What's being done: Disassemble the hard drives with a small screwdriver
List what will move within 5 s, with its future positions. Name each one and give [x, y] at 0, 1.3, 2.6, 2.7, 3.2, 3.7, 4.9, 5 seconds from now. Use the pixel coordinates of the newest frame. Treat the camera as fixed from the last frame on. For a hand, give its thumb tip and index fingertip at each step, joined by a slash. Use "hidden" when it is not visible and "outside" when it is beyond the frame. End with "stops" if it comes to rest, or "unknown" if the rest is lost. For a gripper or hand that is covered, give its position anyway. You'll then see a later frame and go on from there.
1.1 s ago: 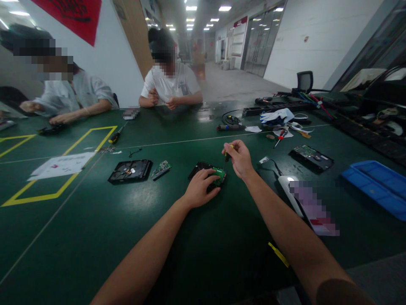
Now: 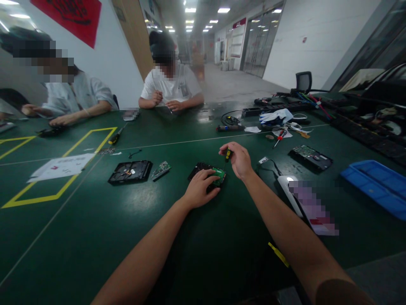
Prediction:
right hand: [230, 143]/[225, 149] [219, 150]/[224, 150] [231, 145]/[225, 149] [230, 145]/[227, 148] [227, 146]/[221, 149] [223, 147]/[227, 148] [229, 143]/[224, 152] [225, 145]/[225, 150]

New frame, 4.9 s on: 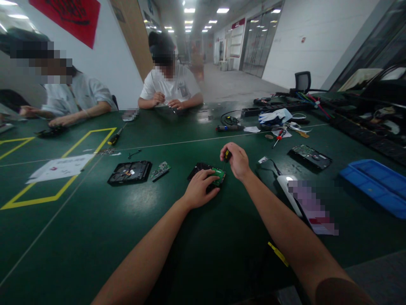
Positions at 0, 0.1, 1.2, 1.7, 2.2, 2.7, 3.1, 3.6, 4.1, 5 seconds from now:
right hand: [229, 144]/[223, 152] [224, 145]/[224, 150] [220, 148]/[222, 148] [222, 146]/[224, 148] [230, 144]/[221, 149] [223, 146]/[224, 148] [228, 143]/[221, 148] [219, 149]/[227, 147] [231, 142]/[222, 148] [222, 146]/[220, 144]

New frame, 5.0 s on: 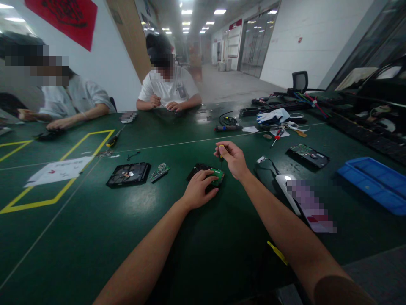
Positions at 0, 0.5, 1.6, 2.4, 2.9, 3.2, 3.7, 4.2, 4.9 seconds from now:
right hand: [220, 147]/[218, 145] [220, 147]/[220, 149] [217, 150]/[222, 149] [218, 150]/[216, 149] [227, 146]/[220, 150] [229, 143]/[223, 148] [223, 145]/[223, 149] [229, 142]/[220, 146] [219, 147]/[224, 147]

